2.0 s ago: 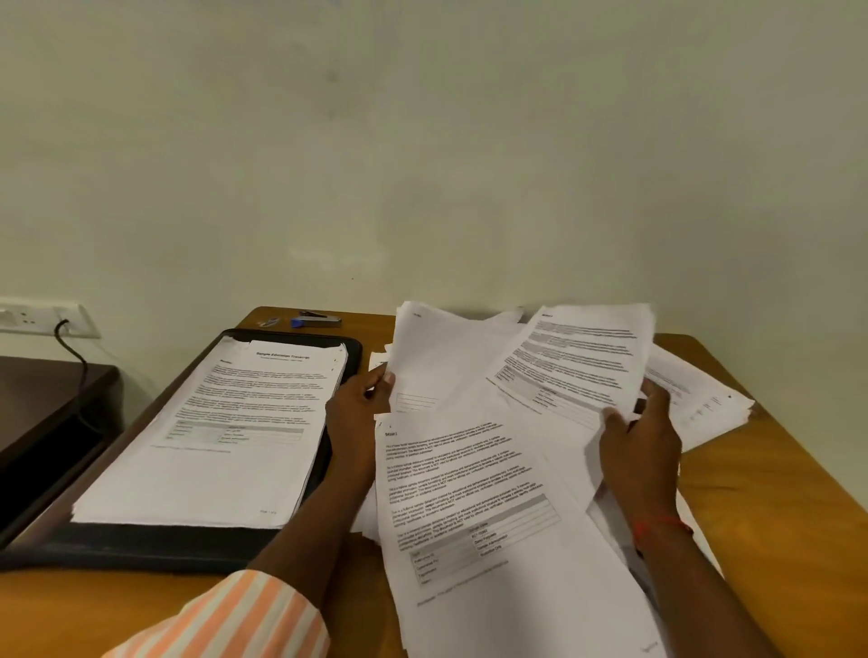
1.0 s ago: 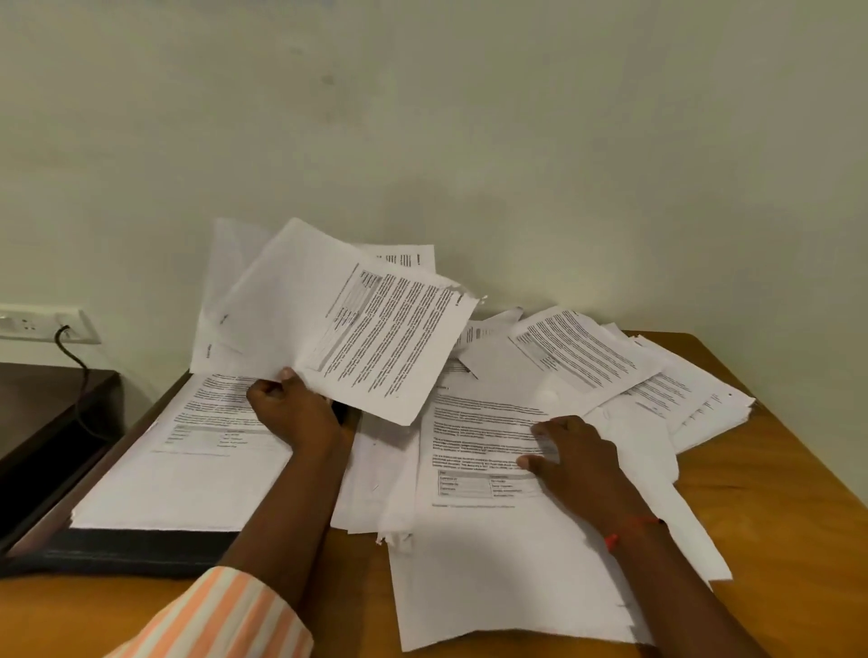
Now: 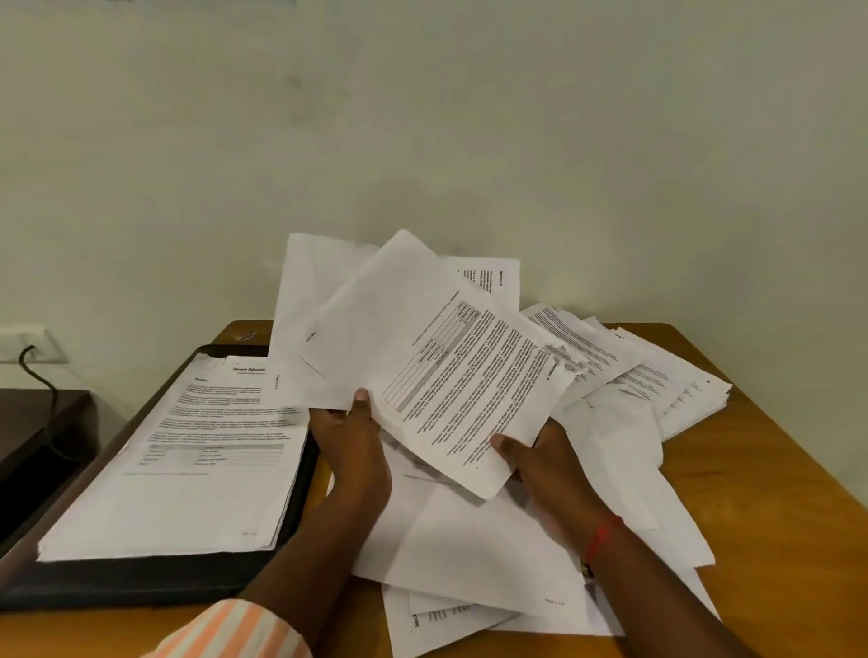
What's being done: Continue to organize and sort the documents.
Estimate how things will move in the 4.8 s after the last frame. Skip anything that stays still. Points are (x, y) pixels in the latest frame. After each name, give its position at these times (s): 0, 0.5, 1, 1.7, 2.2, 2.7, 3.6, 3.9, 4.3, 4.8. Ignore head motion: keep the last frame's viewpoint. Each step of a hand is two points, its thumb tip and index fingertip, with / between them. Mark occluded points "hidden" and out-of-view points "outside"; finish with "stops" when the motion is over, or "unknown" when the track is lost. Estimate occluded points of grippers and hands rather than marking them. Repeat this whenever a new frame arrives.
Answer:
fanned bunch of printed sheets: (420, 353) (441, 401) (450, 399) (450, 399) (450, 399) hidden hidden hidden hidden hidden
small stack of printed pages: (674, 387) (674, 387) (672, 383) (720, 352) (674, 314) (477, 421) (494, 405) (485, 412) (495, 407) (485, 410)
left hand: (364, 392)/(328, 370) (398, 415)/(313, 397) (506, 466)/(489, 423) (506, 474)/(493, 432) (493, 446)/(488, 424) (413, 392)/(417, 377) (408, 385)/(399, 367) (403, 380)/(393, 363) (406, 390)/(392, 367) (417, 399)/(389, 363)
right hand: (494, 438)/(492, 408) (541, 416)/(557, 396) (657, 415)/(703, 411) (763, 410)/(762, 397) (689, 352)/(680, 354) (544, 387)/(545, 384) (579, 385)/(578, 375) (564, 391)/(582, 371) (571, 392)/(576, 365) (560, 403)/(567, 382)

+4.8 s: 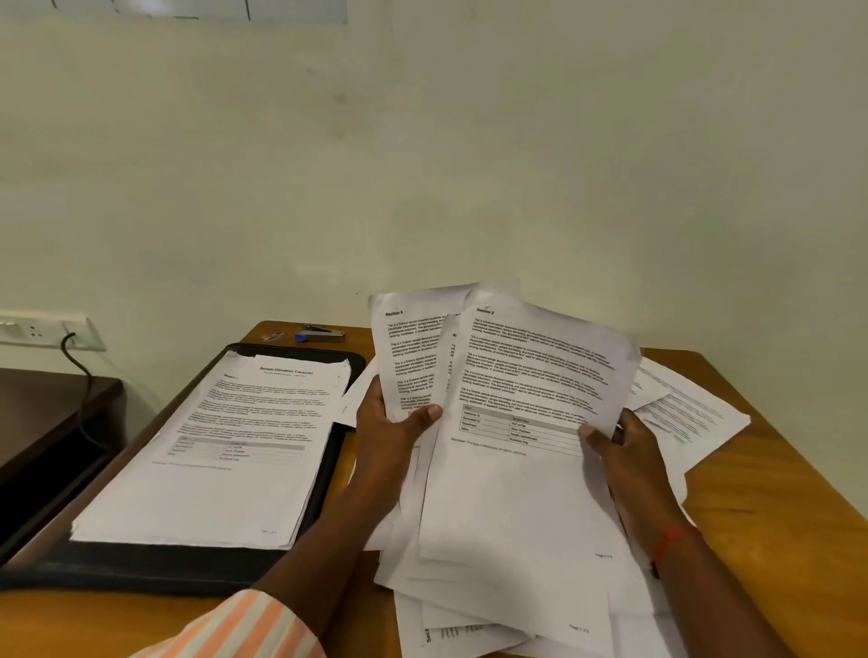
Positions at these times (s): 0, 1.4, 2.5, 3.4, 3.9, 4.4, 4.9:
printed sheet with dense text: (618, 375) (618, 375) (618, 375) (601, 313) (577, 291) (593, 333) (605, 365)
small stack of printed pages: (509, 427) (493, 462) (493, 462) (480, 450) (476, 445) (484, 454) hidden
bunch of creased sheets: hidden (633, 506) (643, 502) (640, 427) (647, 385) (676, 264) (478, 465)
left hand: (440, 411)/(414, 374) (528, 482)/(518, 444) (524, 485)/(513, 448) (555, 517)/(569, 465) (567, 550)/(573, 504) (579, 559)/(584, 509) (370, 395)/(407, 405)
right hand: (583, 425)/(592, 405) (671, 449)/(720, 448) (613, 469)/(643, 456) (630, 430)/(653, 386) (673, 387)/(702, 357) (799, 240)/(800, 166) (527, 562)/(528, 539)

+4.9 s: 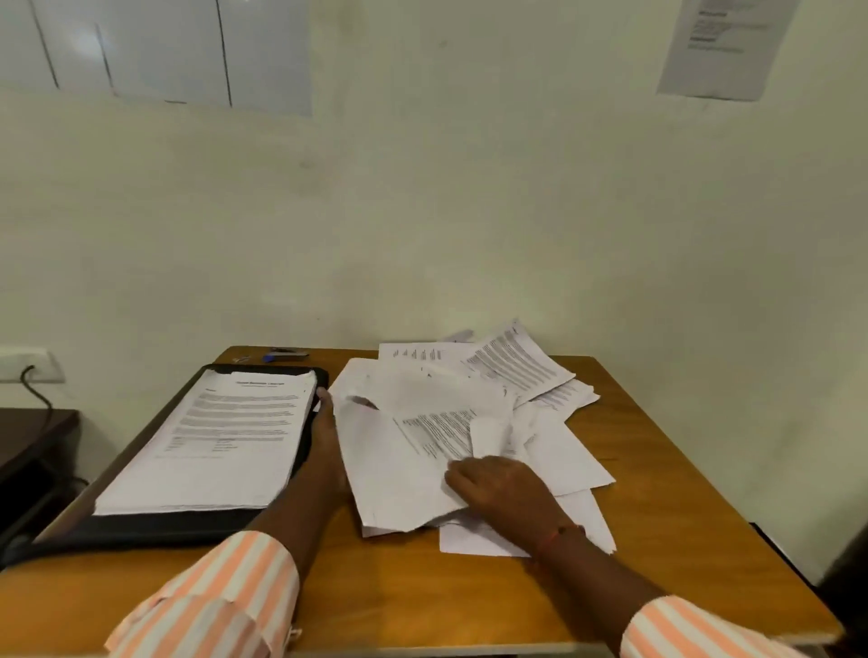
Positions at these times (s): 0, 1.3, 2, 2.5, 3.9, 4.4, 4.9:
printed sheet with table: hidden (511, 481) (483, 496) (484, 493) (505, 501) (463, 466) (463, 466)
document pages with title sheet: hidden hidden hidden (409, 402) (390, 472) (392, 455) (442, 491)
left hand: (336, 391)/(365, 401) (429, 488)/(431, 454) (385, 428)/(356, 407) (354, 412)/(357, 406) (477, 505)/(481, 498) (469, 431)/(474, 430) (422, 397)/(390, 379)
right hand: (457, 501)/(455, 481) (577, 463)/(589, 434) (498, 456)/(542, 427) (520, 452)/(534, 447) (513, 455)/(539, 426) (498, 431)/(481, 438) (502, 435)/(504, 418)

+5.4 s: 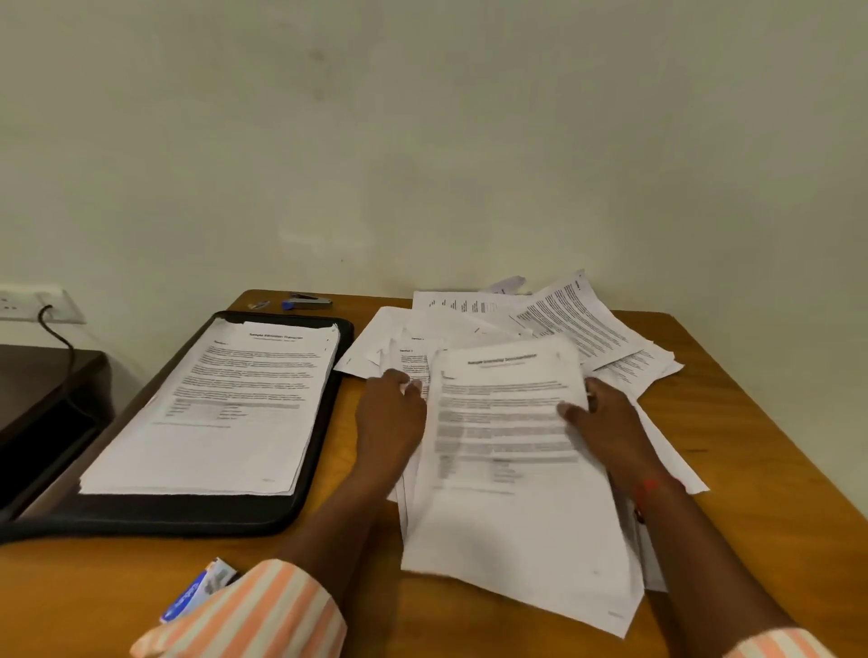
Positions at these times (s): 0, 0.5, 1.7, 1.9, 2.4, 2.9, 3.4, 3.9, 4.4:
document pages with title sheet: (513, 461) (512, 444) (609, 382) (562, 415) (519, 429) (515, 429) (536, 421) (535, 419) (539, 409)
single printed page: (411, 369) (424, 379) (438, 390) (449, 414) hidden hidden hidden hidden hidden
single printed page: hidden hidden hidden hidden hidden hidden (417, 383) (417, 382) (360, 333)
left hand: (414, 382)/(414, 385) (409, 375)/(407, 383) (374, 349)/(371, 354) (424, 369)/(424, 372) (437, 391)/(445, 390) (430, 372)/(438, 372) (426, 399)/(399, 377) (380, 367)/(387, 370) (277, 349)/(281, 348)
right hand: (558, 406)/(557, 392) (568, 401)/(563, 394) (611, 373)/(602, 358) (577, 386)/(572, 368) (579, 392)/(581, 378) (561, 401)/(563, 379) (574, 398)/(585, 377) (573, 397)/(584, 377) (576, 397)/(590, 372)

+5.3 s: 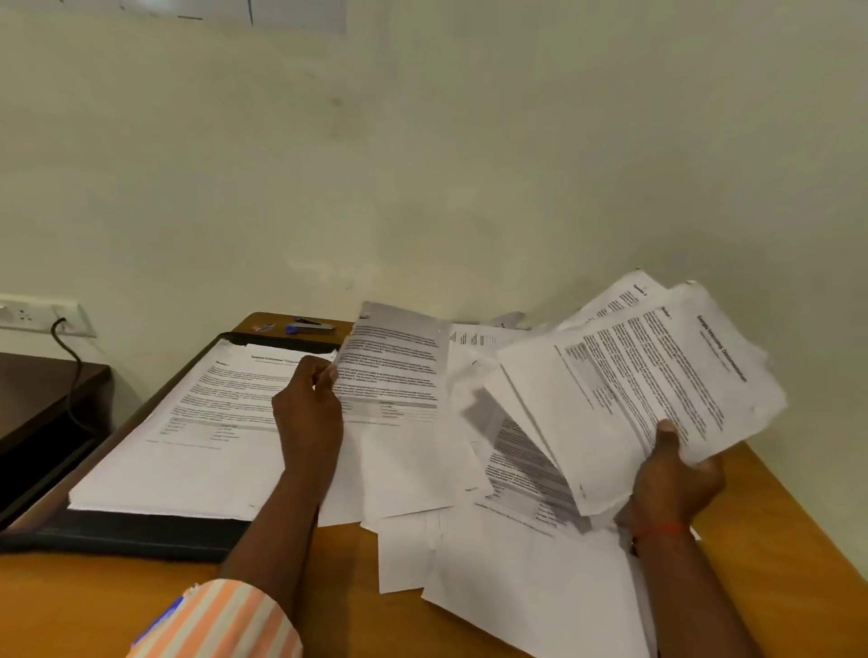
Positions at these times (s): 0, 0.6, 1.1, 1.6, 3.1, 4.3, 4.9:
document pages with title sheet: (637, 393) (502, 454) (502, 444) (502, 442) (495, 413) (512, 373) (508, 401)
single printed page: (404, 407) (405, 380) (406, 364) (407, 364) hidden hidden hidden
single printed page: hidden hidden hidden hidden hidden (405, 522) (405, 454)
left hand: (324, 368)/(332, 374) (396, 387)/(404, 388) (410, 399)/(401, 380) (411, 396)/(405, 377) (432, 381)/(416, 351) (423, 379)/(422, 390) (396, 413)/(383, 406)
right hand: (669, 419)/(695, 411) (541, 433)/(553, 404) (554, 430)/(567, 401) (555, 428)/(570, 402) (543, 412)/(548, 384) (555, 413)/(566, 387) (548, 436)/(554, 416)

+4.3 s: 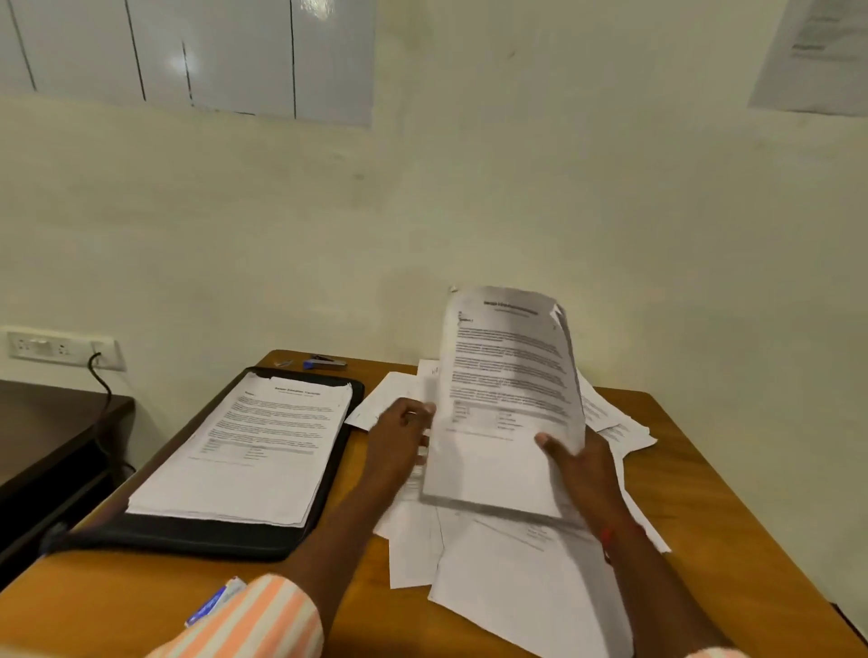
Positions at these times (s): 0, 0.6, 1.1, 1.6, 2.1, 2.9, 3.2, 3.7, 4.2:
document pages with title sheet: (505, 400) (503, 427) (504, 428) (536, 408) (595, 380) (469, 450) (463, 435) (498, 388) (504, 408)
single printed page: (414, 529) (412, 475) (398, 442) (345, 386) (394, 402) hidden hidden hidden hidden
left hand: (430, 404)/(429, 414) (404, 438)/(392, 432) (354, 401)/(362, 400) (266, 410)/(267, 412) (314, 389)/(316, 392) (417, 414)/(418, 413) (413, 397)/(411, 382) (428, 360)/(420, 348) (430, 403)/(421, 386)
right hand: (541, 434)/(551, 412) (537, 458)/(543, 441) (538, 458)/(544, 441) (554, 452)/(567, 432) (576, 441)/(590, 426) (505, 481)/(506, 449) (514, 458)/(515, 435) (536, 405)/(547, 381) (529, 445)/(544, 420)

